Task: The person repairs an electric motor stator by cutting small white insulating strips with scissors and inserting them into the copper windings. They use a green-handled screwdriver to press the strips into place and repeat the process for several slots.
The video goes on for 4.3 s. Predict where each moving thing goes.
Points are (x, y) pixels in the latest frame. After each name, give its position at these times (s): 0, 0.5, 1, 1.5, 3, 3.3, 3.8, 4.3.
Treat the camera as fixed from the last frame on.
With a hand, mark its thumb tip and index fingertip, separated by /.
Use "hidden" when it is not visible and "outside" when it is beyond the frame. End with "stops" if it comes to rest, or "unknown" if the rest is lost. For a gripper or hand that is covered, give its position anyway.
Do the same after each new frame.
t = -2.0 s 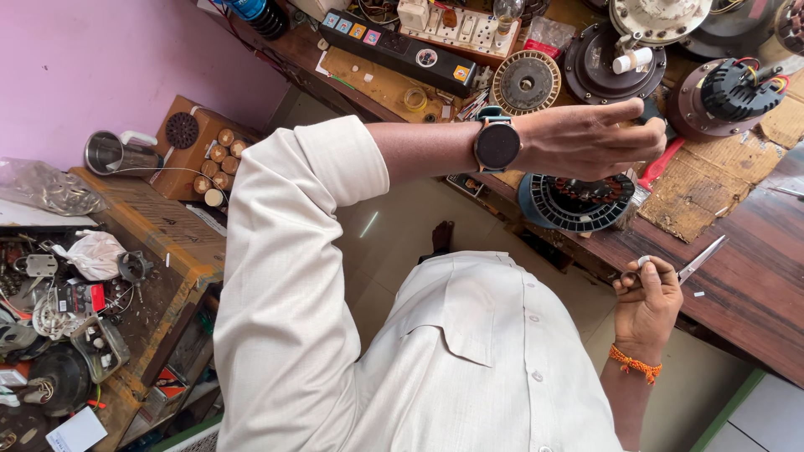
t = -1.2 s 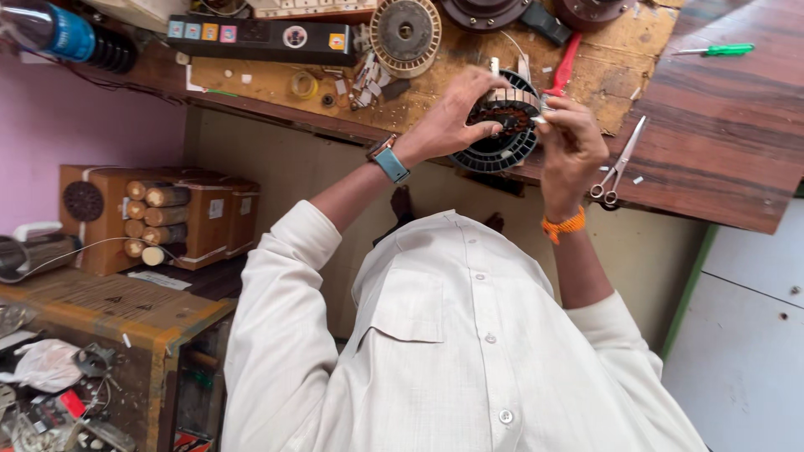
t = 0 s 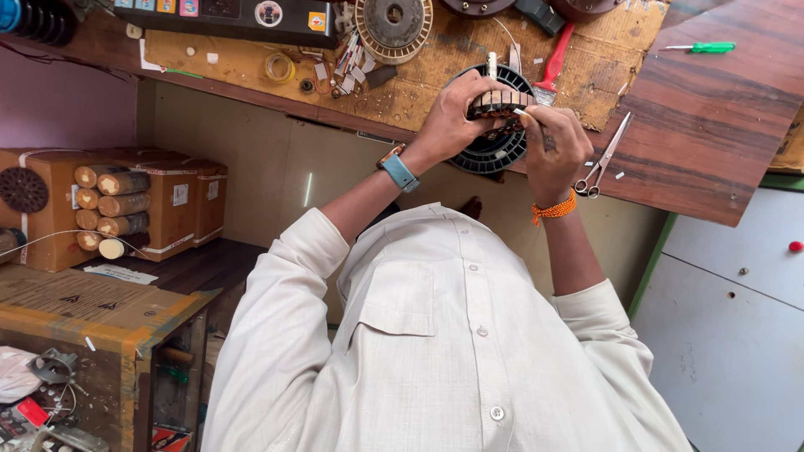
copper-wound motor stator with shaft: (498, 107) (489, 95) (486, 86) (471, 89) (493, 146) (506, 144) (502, 134) (494, 116)
small white insulating strip: (519, 113) (496, 95) (485, 93) hidden hidden hidden hidden hidden
left hand: (504, 123)/(509, 92) (488, 104)/(484, 87) (481, 101)/(475, 73) (461, 107)/(459, 73) (498, 163)/(489, 121) (510, 155)/(499, 127) (506, 148)/(497, 113) (498, 128)/(483, 98)
right hand: (524, 108)/(529, 106) (504, 102)/(506, 93) (495, 105)/(492, 95) (467, 113)/(454, 93) (500, 165)/(512, 128) (513, 155)/(522, 126) (515, 141)/(530, 109) (507, 125)/(519, 91)

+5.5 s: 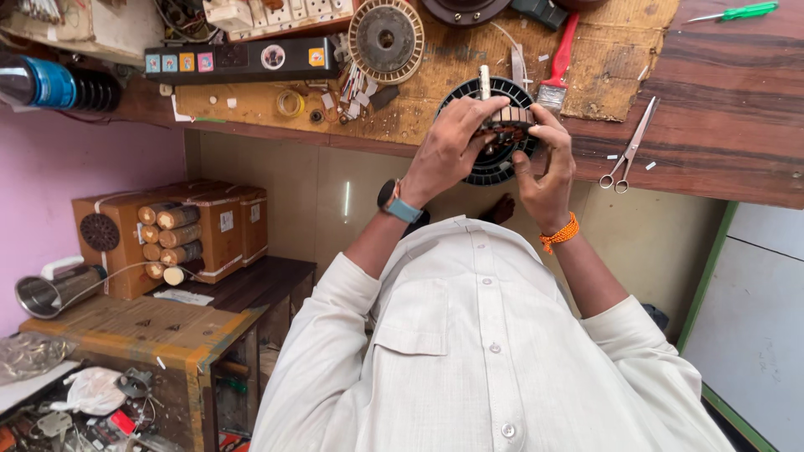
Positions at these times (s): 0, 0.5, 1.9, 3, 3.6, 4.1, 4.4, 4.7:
copper-wound motor stator with shaft: (501, 123) (478, 117) (482, 112) (566, 123) (616, 157) (652, 118) (654, 115) (641, 117)
green-handled screwdriver: (735, 14) (735, 14) (735, 14) outside (707, 116) (720, 71) (731, 44) (681, 51)
left hand: (492, 138)/(506, 97) (464, 138)/(450, 104) (488, 134)/(489, 100) (528, 128)/(525, 102) (568, 150)/(563, 123) (630, 124)/(628, 80) (645, 129)/(651, 71) (653, 125)/(643, 67)
right hand: (513, 149)/(534, 123) (502, 141)/(514, 110) (500, 109)/(499, 118) outside (781, 149)/(771, 102) (751, 93)/(760, 46) (747, 66)/(760, 18) (688, 79)/(698, 38)

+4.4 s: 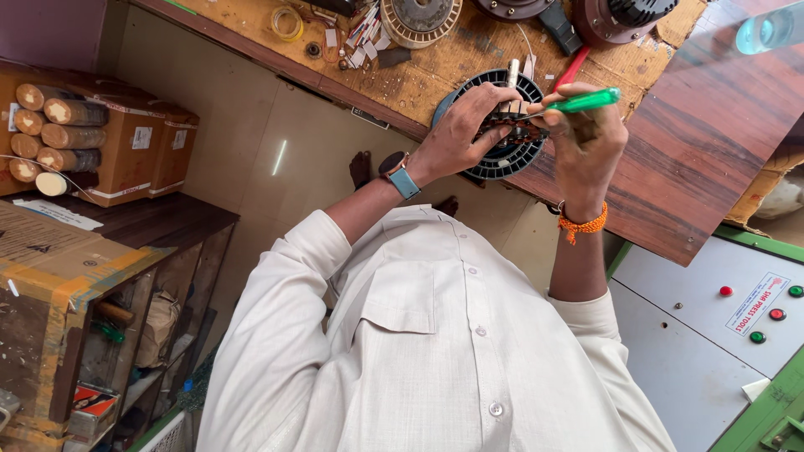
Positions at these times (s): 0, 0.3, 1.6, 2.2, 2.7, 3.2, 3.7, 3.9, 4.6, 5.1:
copper-wound motor stator with shaft: (509, 118) (504, 118) (508, 84) stops
steel scissors: (557, 208) (557, 208) (612, 159) (606, 161) (609, 158) (601, 168) (602, 171) (605, 173) (612, 203) (562, 188)
green-handled screwdriver: (572, 105) (545, 99) (600, 113) stops
white insulating paper piece: hidden hidden hidden hidden hidden hidden outside outside outside (571, 98)
left hand: (508, 130)/(516, 97) (513, 130)/(515, 94) (329, 27)/(318, 2) (370, 7)/outside outside outside outside outside outside (563, 84)/(578, 67)
right hand: (549, 106)/(561, 86) (526, 104)/(537, 86) (597, 129)/(592, 120) (602, 156)/(599, 146) (612, 161)/(608, 152) (583, 191)/(595, 186) (588, 205)/(605, 200) (583, 204)/(607, 197) (598, 205)/(609, 181) (508, 258)/(500, 195)

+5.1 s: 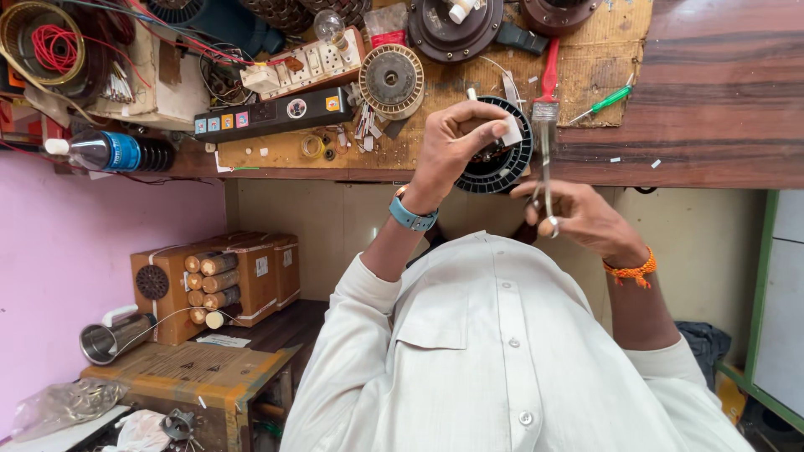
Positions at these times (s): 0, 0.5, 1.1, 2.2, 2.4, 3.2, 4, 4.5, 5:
steel scissors: (546, 176) (520, 182) (528, 195) (610, 134) (604, 129) (617, 144) (511, 186) stops
white insulating paper piece: (510, 131) (500, 138) (501, 146) (533, 175) (533, 170) hidden (493, 145) (490, 145) (485, 147)
left hand: (500, 127)/(507, 114) (496, 129)/(499, 124) (495, 133)/(499, 132) (527, 174)/(532, 160) (531, 166)/(534, 157) (530, 187)/(542, 170) (484, 138)/(489, 131) (479, 135)/(486, 125) (476, 137)/(482, 129)
right hand: (533, 233)/(516, 197) (524, 244)/(506, 218) (534, 250)/(523, 243) (543, 175)/(546, 157) (545, 175)/(547, 156) (539, 170)/(555, 156) (509, 247)/(493, 222) (512, 251)/(495, 223) (514, 257)/(509, 245)

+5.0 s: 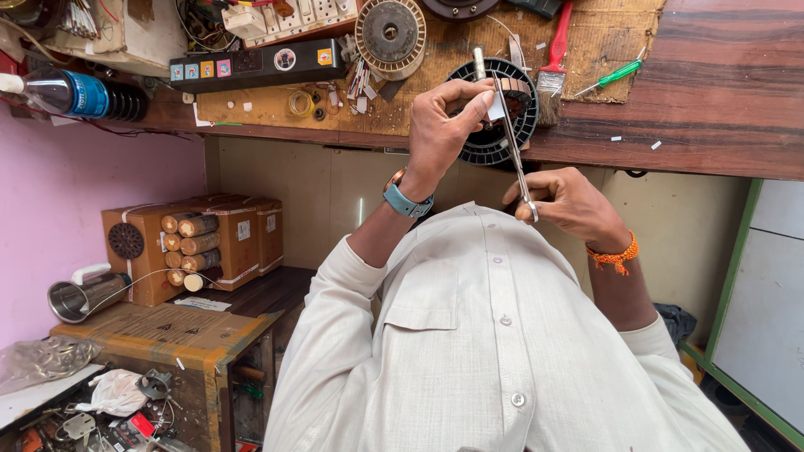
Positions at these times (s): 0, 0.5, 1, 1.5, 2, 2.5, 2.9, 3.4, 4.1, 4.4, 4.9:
steel scissors: (514, 151) (565, 134) (569, 115) (515, 164) (510, 163) (511, 165) (546, 153) (670, 99) (665, 82) stops
white insulating paper piece: (495, 107) (500, 89) (507, 98) (506, 112) (498, 119) (499, 119) (486, 117) (490, 176) (455, 146) (460, 152) (486, 153)
left hand: (487, 96)/(493, 89) (490, 98)/(490, 91) (493, 103)/(505, 91) (494, 112)/(498, 104) (486, 117)/(491, 107) (488, 119)/(489, 109) (480, 111)/(486, 104) (475, 169)/(484, 167) (444, 153)/(441, 141) (450, 156)/(452, 144) (477, 156)/(483, 152)
right hand: (512, 217)/(508, 206) (537, 189)/(520, 161) (530, 170)/(522, 153) (511, 226)/(501, 197) (511, 230)/(505, 206) (509, 233)/(503, 210) (535, 208)/(527, 194) (657, 113)/(674, 104) (460, 151)/(461, 133) (472, 153)/(470, 142) (494, 161)/(492, 156)

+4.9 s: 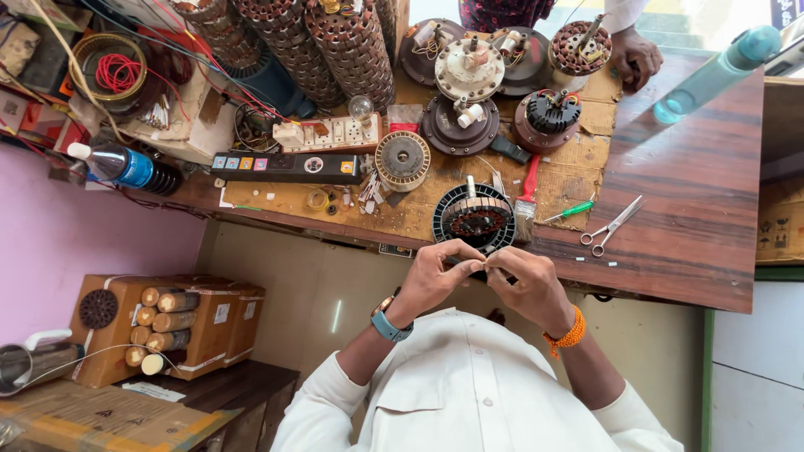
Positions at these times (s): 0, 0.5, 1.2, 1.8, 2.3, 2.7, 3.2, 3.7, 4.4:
white insulating paper piece: (485, 261) (476, 260) (475, 256) (500, 236) (492, 240) (483, 250) (479, 254) (478, 247) (480, 266)
left hand: (478, 263)/(482, 261) (468, 260)/(474, 257) (474, 254)/(470, 254) (492, 244)/(492, 232) (483, 245)/(485, 238) (481, 249)/(483, 248) (475, 249)/(476, 251) (478, 247)/(470, 245) (471, 282)/(476, 266)
right hand: (491, 268)/(490, 264) (480, 265)/(479, 261) (483, 250)/(484, 244) (507, 240)/(508, 229) (498, 244)/(501, 235) (486, 254)/(489, 250) (482, 256)/(484, 250) (488, 246)/(485, 239) (489, 267)/(489, 270)

